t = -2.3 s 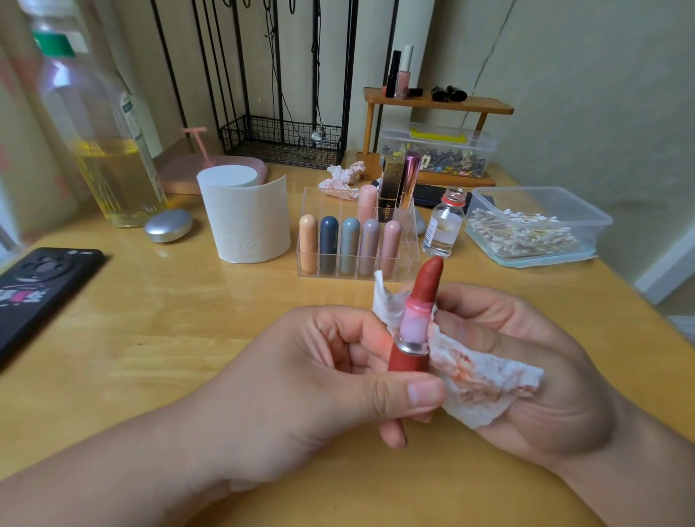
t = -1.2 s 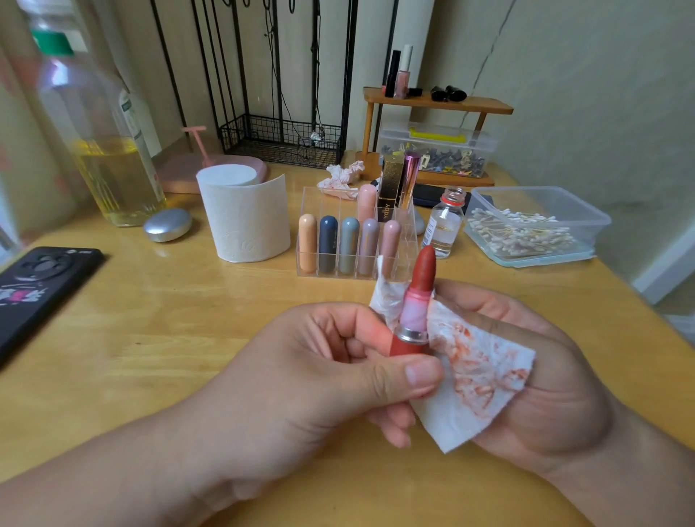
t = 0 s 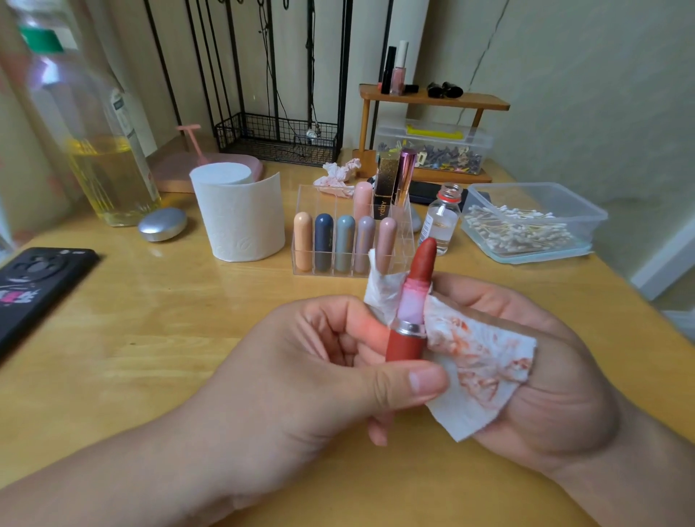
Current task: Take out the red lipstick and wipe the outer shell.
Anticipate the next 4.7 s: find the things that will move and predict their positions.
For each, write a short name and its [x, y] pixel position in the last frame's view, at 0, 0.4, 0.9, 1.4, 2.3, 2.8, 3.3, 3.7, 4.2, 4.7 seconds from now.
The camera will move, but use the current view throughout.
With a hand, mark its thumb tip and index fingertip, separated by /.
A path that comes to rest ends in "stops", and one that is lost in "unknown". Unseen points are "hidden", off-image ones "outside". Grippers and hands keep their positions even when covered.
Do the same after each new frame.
red lipstick tube: [410, 313] [423, 313] [416, 322] [415, 311] [432, 335] [422, 333] [407, 285] [389, 261] [382, 268] [292, 176]
stained white tissue sheet: [469, 356] [478, 359] [473, 361] [442, 367] [447, 387] [444, 382] [445, 358] [456, 358] [434, 370] [408, 412]
left hand: [438, 399]/[408, 381] [418, 360]/[439, 376] [420, 356]/[458, 376] [422, 379]/[397, 367] [419, 388]/[416, 395] [447, 418]/[388, 389] [390, 325]/[425, 356] [381, 310]/[402, 323] [382, 312]/[379, 322] [300, 223]/[307, 249]
right hand: [415, 311]/[364, 307] [438, 309]/[391, 315] [449, 328]/[399, 335] [407, 340]/[389, 326] [422, 373]/[429, 339] [423, 346]/[413, 334] [437, 316]/[403, 310] [467, 307]/[389, 285] [448, 329]/[442, 338] [416, 361]/[440, 376]

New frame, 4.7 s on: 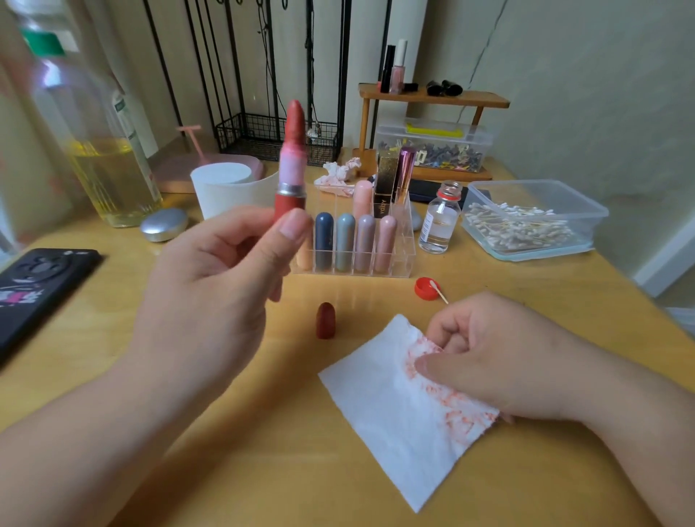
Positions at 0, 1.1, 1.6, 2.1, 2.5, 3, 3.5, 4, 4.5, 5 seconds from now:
red lipstick tube: [291, 174] [354, 254] [391, 284] [401, 306] [394, 314] [391, 315] [397, 306] [402, 305] [408, 308] [399, 311]
red lipstick cap: [326, 321] [357, 303] [455, 348] [447, 314] [437, 318] [438, 320] [441, 314] stops
left hand: [299, 221]/[307, 247] [345, 279]/[360, 300] [379, 313]/[397, 333] [409, 355]/[387, 353] [416, 364]/[390, 350] [423, 367]/[382, 345] [411, 342]/[394, 345] [417, 355]/[395, 348] [405, 355]/[427, 362] [435, 380]/[395, 363]
right hand: [416, 358]/[441, 373] [355, 313]/[367, 325] [405, 307]/[398, 302] [386, 308]/[408, 336] [366, 326]/[387, 338] [373, 318]/[385, 336] [373, 306]/[396, 334] [381, 309]/[394, 325] [392, 314]/[412, 328] [371, 304]/[401, 335]

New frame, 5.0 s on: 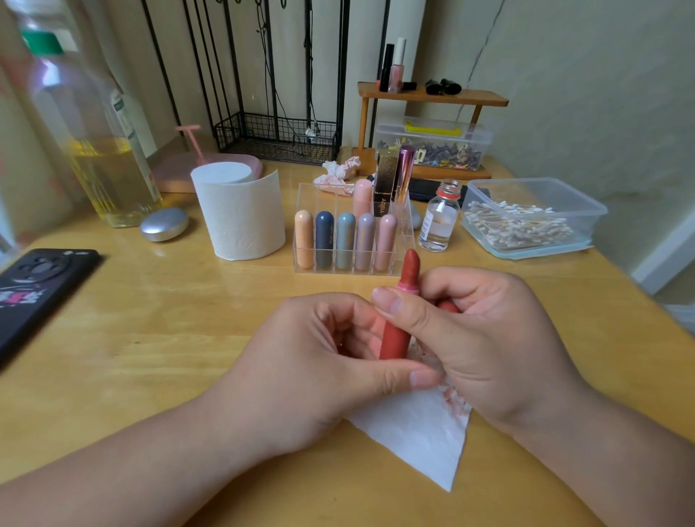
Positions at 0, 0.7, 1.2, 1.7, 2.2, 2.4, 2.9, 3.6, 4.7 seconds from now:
red lipstick tube: [401, 309] [406, 300] [400, 307] [402, 302] [401, 307] [402, 311] [399, 318] [380, 318] [367, 322]
red lipstick cap: [447, 309] [455, 299] [448, 305] [452, 300] [453, 300] [453, 300] [451, 307] [419, 294] [398, 308]
left hand: [437, 377]/[397, 360] [427, 343]/[396, 350] [414, 337]/[409, 371] [419, 336]/[398, 335] [420, 339]/[404, 335] [414, 337]/[414, 343] [403, 339]/[414, 350] [406, 331]/[402, 323] [391, 333]/[389, 322]
right hand: [373, 302]/[403, 332] [377, 288]/[407, 312] [380, 301]/[398, 326] [381, 290]/[398, 314] [377, 287]/[403, 314] [392, 295]/[403, 316] [389, 305]/[403, 325] [432, 291]/[416, 270] [409, 296]/[418, 311]

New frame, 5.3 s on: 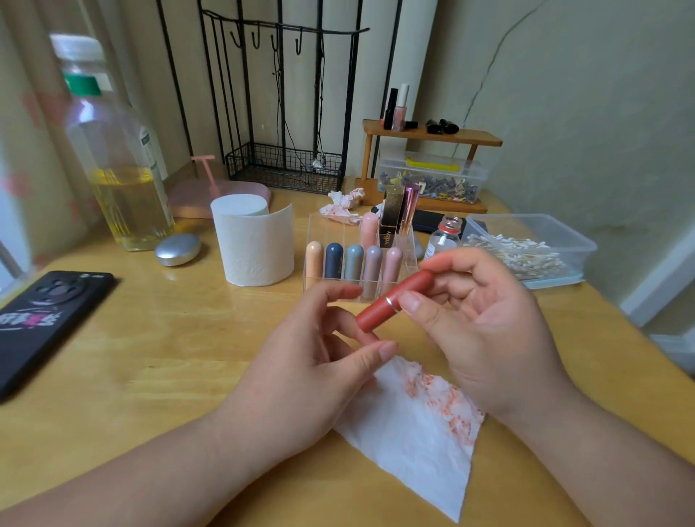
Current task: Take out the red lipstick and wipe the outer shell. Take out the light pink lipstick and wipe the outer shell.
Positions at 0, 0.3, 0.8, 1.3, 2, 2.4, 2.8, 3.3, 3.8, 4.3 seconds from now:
red lipstick tube: [379, 312] [377, 203] [349, 231] stops
red lipstick cap: [413, 287] [394, 174] [351, 214] stops
stained white tissue sheet: [416, 430] [416, 430] [418, 420] [419, 420] [411, 401] stops
light pink lipstick tube: [388, 286] [388, 286] [388, 286] [388, 286] [379, 342] [367, 346] [331, 317] [329, 313] [333, 297] [333, 297]
light pink lipstick cap: [392, 262] [392, 262] [392, 262] [392, 262] [390, 310] [391, 320] [396, 345] [377, 356] [378, 364] [382, 344]
left hand: [401, 345]/[371, 289] [367, 325]/[358, 307] [387, 397]/[400, 363] [387, 406]/[394, 367] [392, 346]/[372, 314] [403, 356]/[375, 355] [353, 328]/[337, 330] [350, 327]/[332, 327] [343, 347]/[320, 317] [401, 366]/[387, 343]
right hand: [403, 299]/[421, 270] [388, 181]/[389, 154] [353, 187]/[349, 177] [392, 257]/[394, 231] [380, 324]/[385, 301] [383, 326]/[391, 312] [385, 379]/[402, 340] [374, 363]/[375, 351] [380, 375]/[376, 346] [404, 370]/[393, 325]

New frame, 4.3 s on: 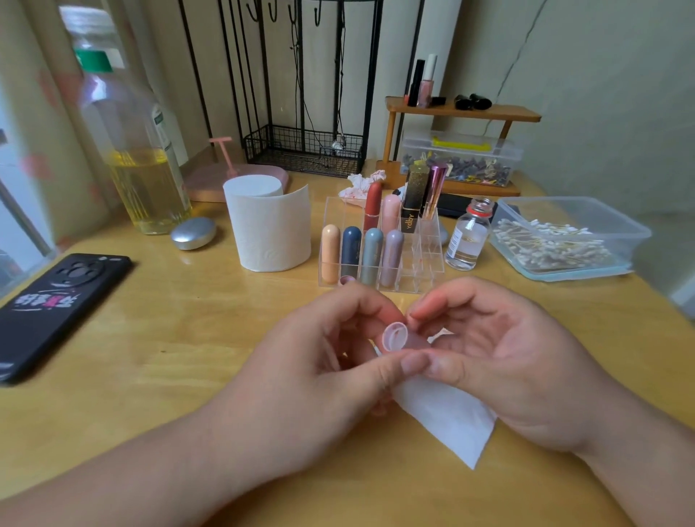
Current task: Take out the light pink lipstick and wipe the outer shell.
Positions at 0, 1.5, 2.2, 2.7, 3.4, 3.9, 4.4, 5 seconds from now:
stained white tissue sheet: [447, 407] [458, 368] [475, 347] [467, 349] [501, 366] [471, 362] [499, 382] [494, 341]
light pink lipstick cap: [402, 338] [386, 338] [403, 334] [399, 338] [392, 321] [400, 317] [409, 327] [401, 328]
left hand: [422, 363]/[407, 337] [420, 360]/[396, 342] [432, 353]/[417, 338] [423, 360]/[401, 355] [396, 315]/[409, 329] [406, 325]/[414, 327] [427, 344]/[430, 335] [405, 298]/[402, 364]
right hand: [426, 368]/[414, 317] [444, 342]/[395, 325] [443, 338]/[454, 328] [443, 344]/[433, 326] [468, 313]/[467, 291] [478, 292]/[469, 293] [450, 342]/[420, 325] [445, 331]/[430, 316]

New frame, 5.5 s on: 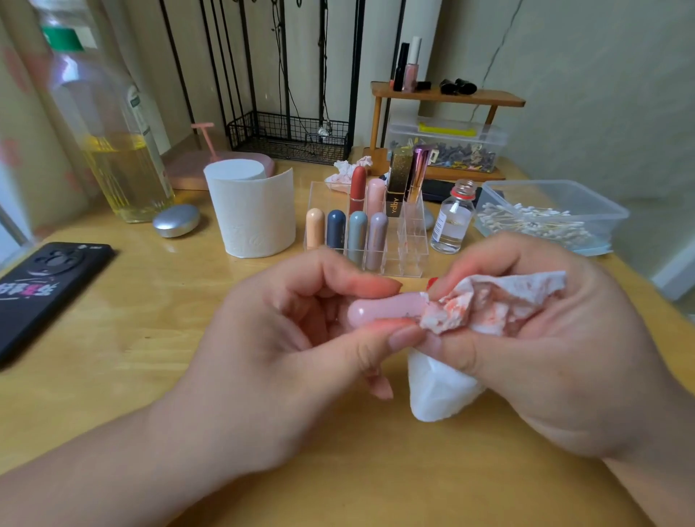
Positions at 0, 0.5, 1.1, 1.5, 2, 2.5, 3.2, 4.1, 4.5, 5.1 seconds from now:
stained white tissue sheet: [472, 331] [452, 333] [455, 331] [466, 346] [448, 329] [445, 319] [481, 327] [443, 357] [430, 413] [440, 420]
light pink lipstick cap: [386, 311] [397, 309] [392, 315] [401, 312] [392, 306] [397, 298] [393, 323] [387, 293] [404, 347] [395, 370]
left hand: [414, 345]/[392, 314] [392, 295]/[388, 359] [397, 273]/[400, 376] [393, 282]/[364, 300] [392, 295]/[377, 364] [392, 289]/[398, 326] [417, 329]/[406, 337] [386, 294]/[406, 297] [419, 368]/[428, 360] [426, 392]/[411, 361]
right hand: [422, 340]/[438, 310] [401, 352]/[435, 306] [419, 325]/[460, 308] [445, 339]/[454, 291] [414, 343]/[447, 308] [432, 310]/[448, 278] [469, 316]/[431, 271] [461, 347]/[470, 330] [436, 387]/[467, 374] [473, 305]/[494, 304]

